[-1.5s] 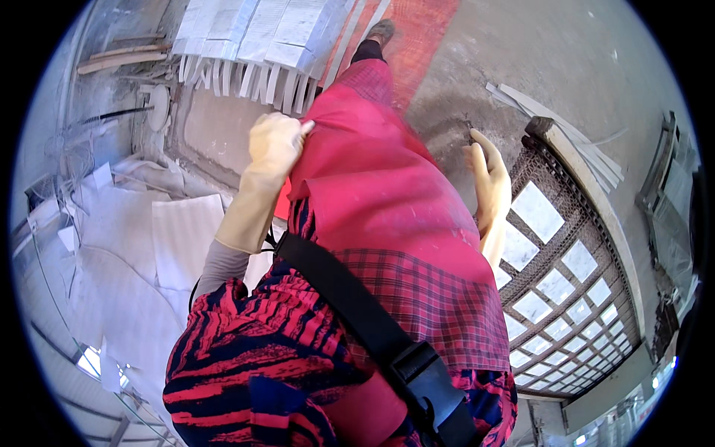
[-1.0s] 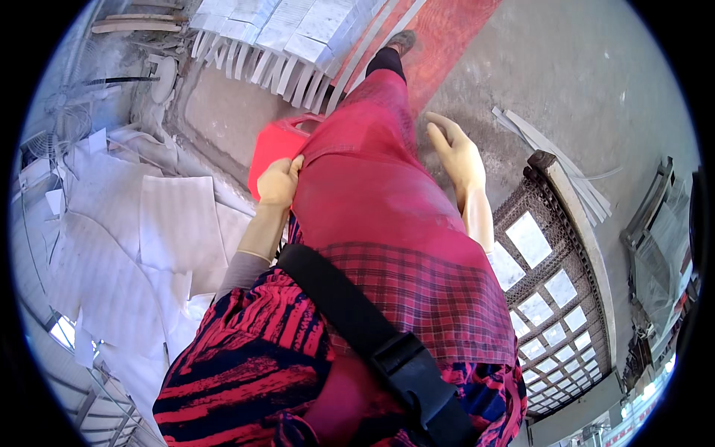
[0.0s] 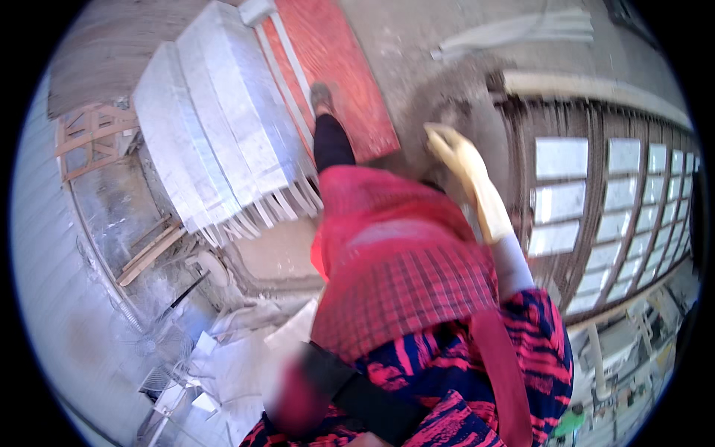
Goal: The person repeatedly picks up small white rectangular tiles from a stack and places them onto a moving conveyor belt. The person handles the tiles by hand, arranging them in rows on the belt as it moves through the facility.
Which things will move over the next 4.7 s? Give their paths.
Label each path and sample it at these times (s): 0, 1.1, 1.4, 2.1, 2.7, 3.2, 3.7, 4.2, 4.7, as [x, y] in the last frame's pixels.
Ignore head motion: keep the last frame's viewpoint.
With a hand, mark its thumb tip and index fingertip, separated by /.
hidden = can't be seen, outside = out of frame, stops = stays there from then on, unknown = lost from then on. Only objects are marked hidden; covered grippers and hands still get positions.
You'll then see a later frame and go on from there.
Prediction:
stack of white marble tiles: [256, 13] [256, 13] [256, 13] [256, 20] [273, 35] [338, 92] [384, 123] [469, 164] [535, 240]
left hand: [324, 295]/[322, 294] [355, 72]/[362, 72] [335, 66]/[344, 67] [325, 52]/[332, 54] [338, 50]/[343, 54] [362, 86]/[365, 90] [365, 90]/[369, 104] [444, 143]/[457, 148] [526, 197]/[531, 215]
right hand: [433, 138]/[431, 128] [294, 41]/[302, 28] [274, 22]/[277, 4] [273, 20]/[272, 8] [291, 40]/[282, 27] [347, 101]/[359, 89] [384, 127]/[402, 125] [459, 173]/[485, 155] [537, 236]/[534, 223]

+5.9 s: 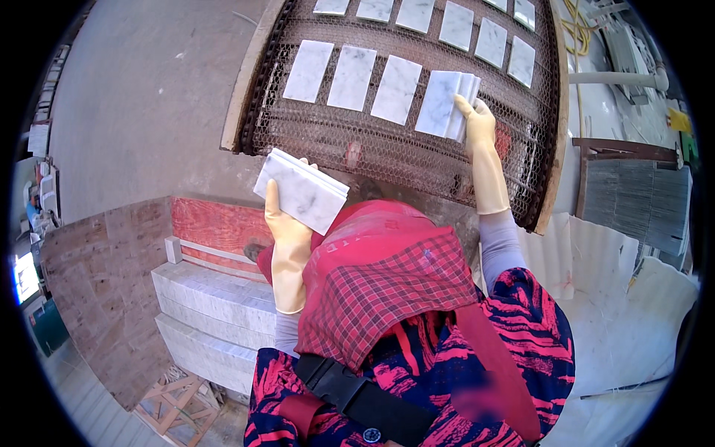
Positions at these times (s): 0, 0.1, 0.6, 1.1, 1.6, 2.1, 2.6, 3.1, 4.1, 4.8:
stack of white marble tiles: [302, 191] [301, 191] [308, 184] [307, 182] [310, 179] [316, 178] [334, 164] [323, 167] [326, 166] [334, 161]
white marble tile: [438, 104] [440, 103] [426, 93] stops
white marble tile: [459, 107] [468, 109] [480, 116] [463, 110] stops
white marble tile: hidden hidden [499, 125] [512, 136] [482, 129] stops
left hand: [266, 184]/[288, 161] [266, 183]/[288, 160] [272, 175]/[299, 153] [272, 173]/[299, 152] [271, 172]/[314, 149] [292, 160]/[319, 153] [333, 191]/[322, 158] [311, 190]/[314, 169] [310, 183]/[318, 165] [267, 174]/[287, 157]
right hand: [458, 98]/[460, 99] [470, 102]/[472, 103] [498, 112]/[498, 115] [522, 128]/[523, 132] [416, 125]/[407, 127] [316, 167]/[310, 168] [345, 145]/[330, 155] [336, 152]/[326, 157] [338, 161]/[325, 172] [337, 160]/[334, 163]

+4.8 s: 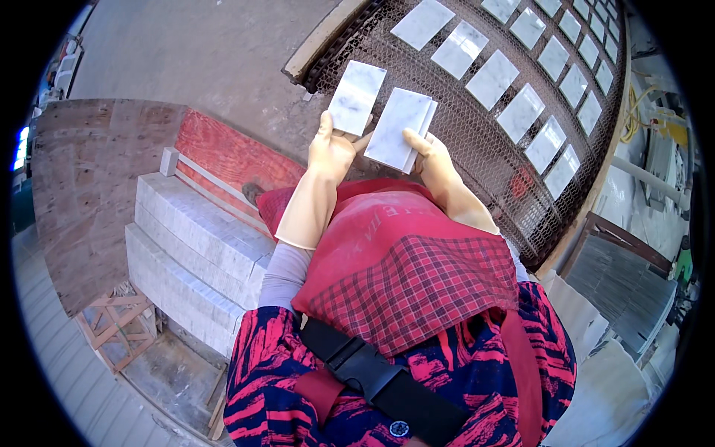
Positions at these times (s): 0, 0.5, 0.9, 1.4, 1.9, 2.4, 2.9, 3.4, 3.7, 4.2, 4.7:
white marble tile: [356, 97] [365, 100] [364, 98] [366, 94] [366, 91] [369, 89] [375, 86] [378, 79] stops
white marble tile: hidden hidden hidden hidden hidden [436, 130] [447, 143] [443, 139] [441, 135] [448, 136] [451, 133]
left hand: [324, 112]/[349, 105] [332, 108]/[353, 105] [335, 108]/[348, 102] [337, 107]/[349, 104] [339, 106]/[349, 107] [341, 109]/[347, 108] [342, 107]/[346, 107] [338, 107]/[344, 109] [340, 107]/[342, 108] [339, 110]/[341, 107] [336, 126]/[345, 123]
right hand: [407, 130]/[398, 132] [408, 128]/[404, 133] [407, 130]/[402, 134] [410, 126]/[404, 133] [412, 124]/[407, 132] [426, 125]/[422, 135] [446, 142]/[441, 150] [440, 136]/[435, 143] [437, 134]/[432, 140] [450, 139]/[445, 146] [470, 142]/[467, 147]

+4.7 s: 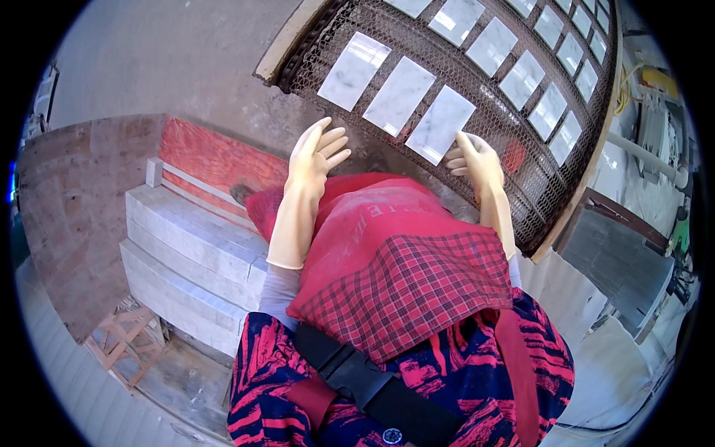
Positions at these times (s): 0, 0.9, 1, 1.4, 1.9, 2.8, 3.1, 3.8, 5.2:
white marble tile: [440, 124] [527, 109] stops
stack of white marble tiles: [154, 172] [154, 172] [154, 172] [154, 172] [155, 173] [154, 176] [156, 175] [163, 172] [283, 175]
left hand: [317, 126]/[327, 120] [295, 166]/[300, 167] [273, 156]/[278, 159] [215, 139]/[222, 139] [195, 141]/[202, 138] [188, 146]/[195, 141] [188, 143]/[195, 139] [192, 155]/[199, 150] [244, 160]/[253, 168]
right hand: [461, 131]/[458, 135] [223, 158]/[223, 146] [204, 163]/[202, 148] [176, 173]/[164, 164] [159, 166]/[146, 171] [159, 189]/[144, 189] [160, 188]/[147, 185] [169, 169]/[155, 170] [294, 178]/[309, 156]

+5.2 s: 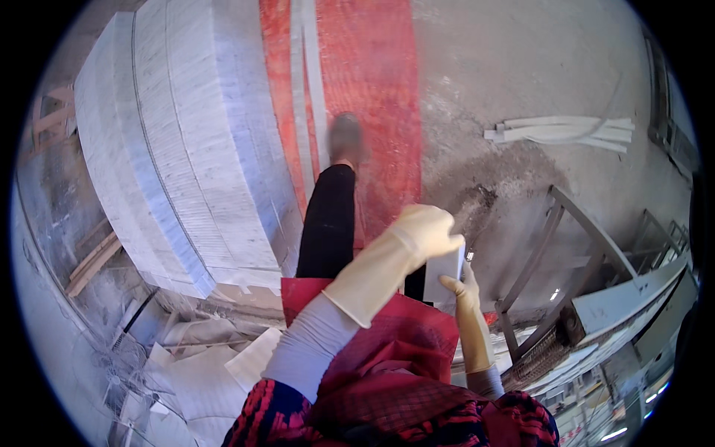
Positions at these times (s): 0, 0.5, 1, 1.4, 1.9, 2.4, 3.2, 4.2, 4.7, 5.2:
stack of white marble tiles: [445, 274] [515, 402] outside [527, 444] [519, 435] [517, 428] [517, 426] [514, 423] [515, 424] [520, 435]
white marble tile: hidden hidden hidden hidden [523, 423] [534, 393] stops
white marble tile: hidden hidden hidden hidden [521, 419] [533, 394] [518, 393] [523, 402] stops
white marble tile: hidden hidden hidden hidden hidden hidden [514, 393] [510, 398] [511, 394] [513, 411]
left hand: [458, 241]/[439, 236] [500, 360]/[500, 325] [530, 417]/[534, 388] [529, 409]/[525, 392] [525, 401]/[520, 386] [523, 397]/[524, 379] [527, 397]/[535, 377] [521, 391]/[519, 375] [522, 393]/[520, 377] [522, 401]/[520, 385]
right hand: [442, 279]/[457, 254] [488, 374]/[510, 326] [520, 434]/[537, 403] [521, 417]/[518, 400] [518, 409]/[516, 398] [533, 382]/[529, 373] [517, 393]/[511, 386] [511, 390]/[511, 394] [511, 386]/[510, 392] [515, 404]/[519, 398]

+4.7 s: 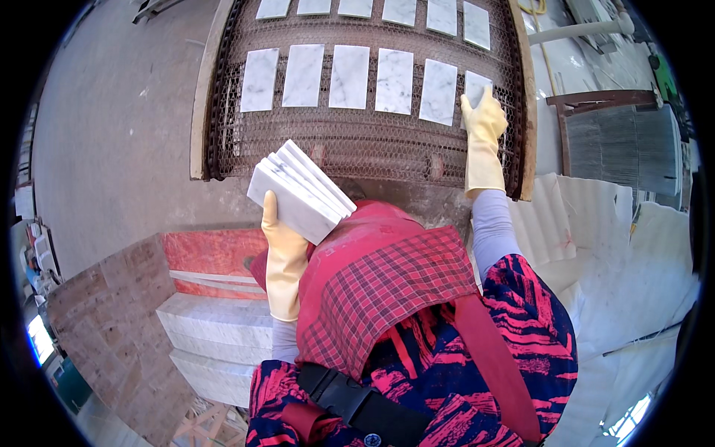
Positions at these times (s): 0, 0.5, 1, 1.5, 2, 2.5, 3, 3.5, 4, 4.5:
stack of white marble tiles: [301, 192] [296, 192] [334, 164] [347, 158] [403, 116] [378, 115] [379, 122] [374, 76] [364, 70] [356, 76]
pair of long white foam strips: [221, 282] [221, 282] [221, 282] [221, 282] [221, 282] [221, 282] [255, 285] [256, 286] [257, 289] [232, 314]
left hand: [263, 196]/[290, 174] [270, 192]/[295, 173] [328, 152]/[327, 145] [288, 191]/[285, 173] [262, 316]/[260, 312] [326, 291]/[326, 303] [316, 282]/[312, 296] [315, 282]/[312, 287] [309, 289]/[307, 287] [265, 341]/[255, 343]
right hand: [463, 98]/[487, 93] [432, 112]/[446, 95] [349, 180]/[338, 191] [356, 176]/[353, 175] [403, 123]/[406, 135] [387, 120]/[391, 137] [360, 120]/[381, 108] [389, 87]/[398, 80] [365, 72]/[391, 73] [346, 90]/[383, 62]

